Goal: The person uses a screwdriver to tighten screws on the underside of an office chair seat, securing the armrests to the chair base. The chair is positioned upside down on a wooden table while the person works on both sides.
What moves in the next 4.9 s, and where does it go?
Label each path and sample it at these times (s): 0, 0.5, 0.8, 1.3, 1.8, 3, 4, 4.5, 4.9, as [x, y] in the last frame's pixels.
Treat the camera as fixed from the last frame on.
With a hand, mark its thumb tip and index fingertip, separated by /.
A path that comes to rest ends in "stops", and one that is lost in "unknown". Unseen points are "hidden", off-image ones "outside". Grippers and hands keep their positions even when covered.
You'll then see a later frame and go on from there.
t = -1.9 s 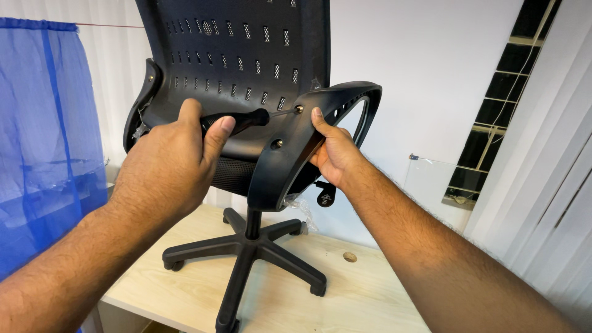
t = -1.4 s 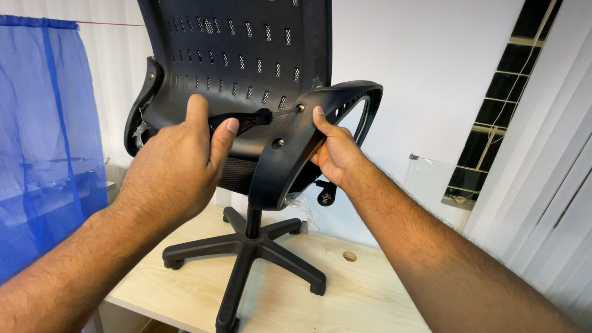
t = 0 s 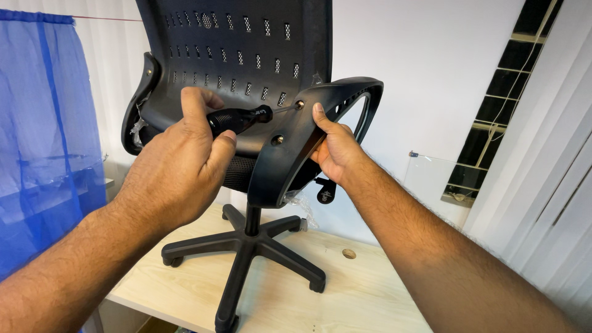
left hand: [229, 130]/[208, 111] [232, 125]/[207, 108] [228, 127]/[201, 126] [236, 137]/[207, 135] [243, 140]/[217, 125] [230, 107]/[201, 96] [232, 106]/[199, 106] [235, 120]/[213, 100] [240, 118]/[224, 84]

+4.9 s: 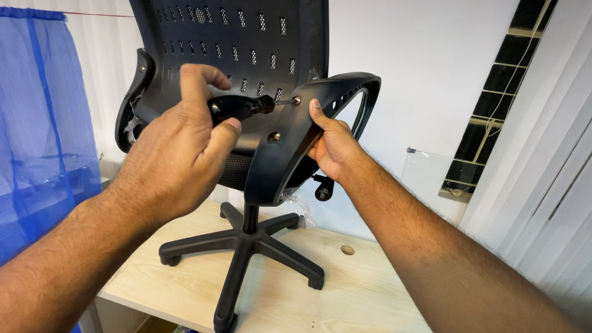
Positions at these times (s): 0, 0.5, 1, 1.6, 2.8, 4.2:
black-handled screwdriver: [245, 106] [243, 101] [240, 105] [241, 110] [281, 149] [329, 167]
left hand: [235, 115]/[219, 80] [228, 100]/[222, 82] [220, 102]/[191, 106] [226, 106]/[192, 114] [249, 127]/[246, 154] [300, 104]/[301, 107]
right hand: [315, 100]/[295, 117] [315, 100]/[295, 118] [314, 100]/[295, 117] [316, 100]/[297, 116] [288, 115]/[283, 126] [324, 133]/[321, 140]

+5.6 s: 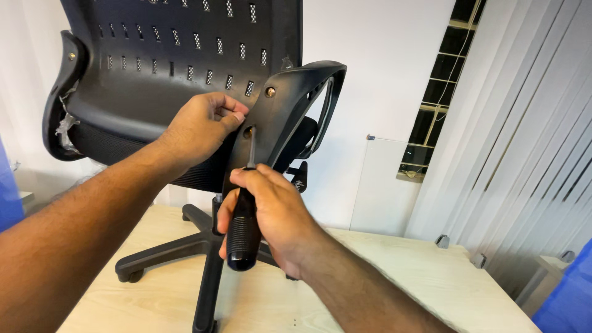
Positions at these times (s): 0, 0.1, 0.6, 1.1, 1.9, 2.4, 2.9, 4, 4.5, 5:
black-handled screwdriver: [244, 211] [235, 217] [231, 209] [229, 204] [210, 191] [193, 209] [205, 191] [180, 131] [181, 130] [189, 133]
black office chair: [190, 134] [190, 134] [190, 134] [190, 134] [190, 134] [190, 134] [201, 142] [196, 148] stops
left hand: [241, 117]/[243, 116] [241, 124]/[243, 121] [242, 128]/[243, 122] [241, 131]/[242, 126] [239, 141]/[240, 132] [196, 133]/[197, 128] [91, 102]/[86, 127] [119, 98]/[133, 104] [127, 103]/[128, 112] [141, 132]/[133, 107]
right hand: [239, 172]/[238, 188] [228, 175]/[225, 191] [229, 169]/[223, 180] [231, 170]/[225, 179] [217, 158]/[204, 163] [195, 168]/[186, 177] [192, 165]/[187, 172] [163, 135]/[167, 149] [167, 133]/[171, 152] [175, 135]/[177, 152]

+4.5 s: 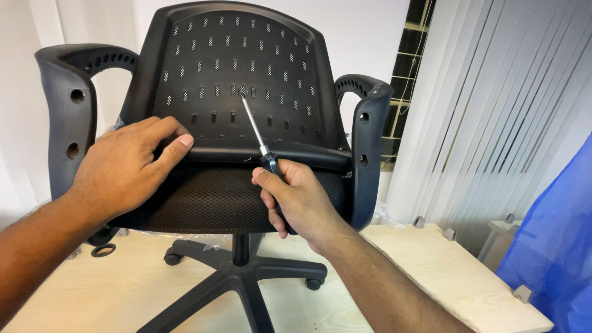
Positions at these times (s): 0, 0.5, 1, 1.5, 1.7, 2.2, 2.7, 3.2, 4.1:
black-handled screwdriver: [270, 165] [274, 166] [277, 168] [210, 151] [180, 147] [177, 145] [113, 248] [97, 249] [99, 267]
black office chair: [231, 176] [234, 177] [237, 176] [241, 173] [244, 173] [253, 174] [255, 176] [254, 174] [264, 172]
small brass screw: [72, 150] [72, 150] [72, 150] [72, 150] [72, 150] [72, 150] [65, 158] [52, 162] [42, 171]
left hand: [188, 141]/[176, 150] [204, 170]/[182, 143] [206, 170]/[184, 143] [74, 110]/[103, 132] [91, 109]/[115, 129] [106, 115]/[136, 130] [103, 121]/[136, 131] [103, 122]/[138, 137] [110, 131]/[139, 146]
right hand: [256, 170]/[262, 189] [260, 170]/[262, 187] [261, 172]/[265, 189] [191, 164]/[198, 172] [168, 159]/[176, 153] [161, 167]/[177, 149] [88, 230]/[92, 255] [78, 224]/[73, 243] [74, 235]/[73, 252]

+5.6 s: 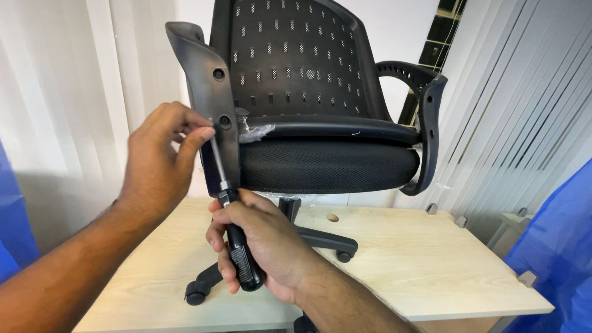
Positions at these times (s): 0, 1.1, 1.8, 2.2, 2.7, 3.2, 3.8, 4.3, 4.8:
black-handled screwdriver: [231, 211] outside outside [344, 293] [416, 216] [439, 175] [426, 157] [422, 148] [422, 148]
black office chair: [310, 146] [310, 146] [310, 146] [310, 146] [310, 146] [310, 148] [319, 139] [321, 130] [335, 129]
small brass screw: [210, 123] hidden hidden [186, 308] hidden hidden hidden hidden hidden
left hand: [210, 129]/[201, 125] [168, 307]/[166, 308] [176, 305]/[170, 305] [301, 280]/[301, 278] [386, 137]/[385, 136] [395, 93]/[386, 103] [400, 110]/[383, 119] [405, 108]/[389, 112] [410, 124]/[403, 103]
right hand: [221, 211]/[215, 212] outside outside [334, 298]/[335, 301] [404, 218]/[405, 227] [428, 174]/[426, 184] [414, 156]/[414, 166] [410, 147]/[410, 155] [409, 148]/[410, 156]

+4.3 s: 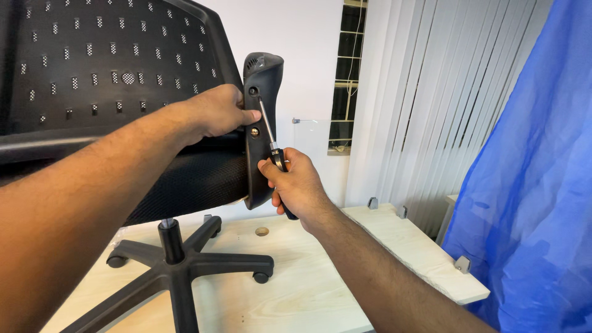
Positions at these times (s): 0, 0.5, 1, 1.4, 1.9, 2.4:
black-handled screwdriver: [278, 160] [277, 161] [279, 163] [277, 158] [272, 127] [282, 129]
black office chair: [134, 162] [133, 162] [134, 163] [137, 163] [133, 166] [123, 166]
left hand: [259, 117]/[251, 122] [256, 136]/[248, 112] [255, 116]/[236, 96] [258, 114]/[253, 119] [256, 118]/[249, 127] [260, 143]/[250, 137]
right hand: [260, 162]/[267, 170] [259, 163]/[266, 172] [261, 165]/[265, 173] [259, 162]/[268, 164] [252, 134]/[260, 144] [265, 135]/[262, 145]

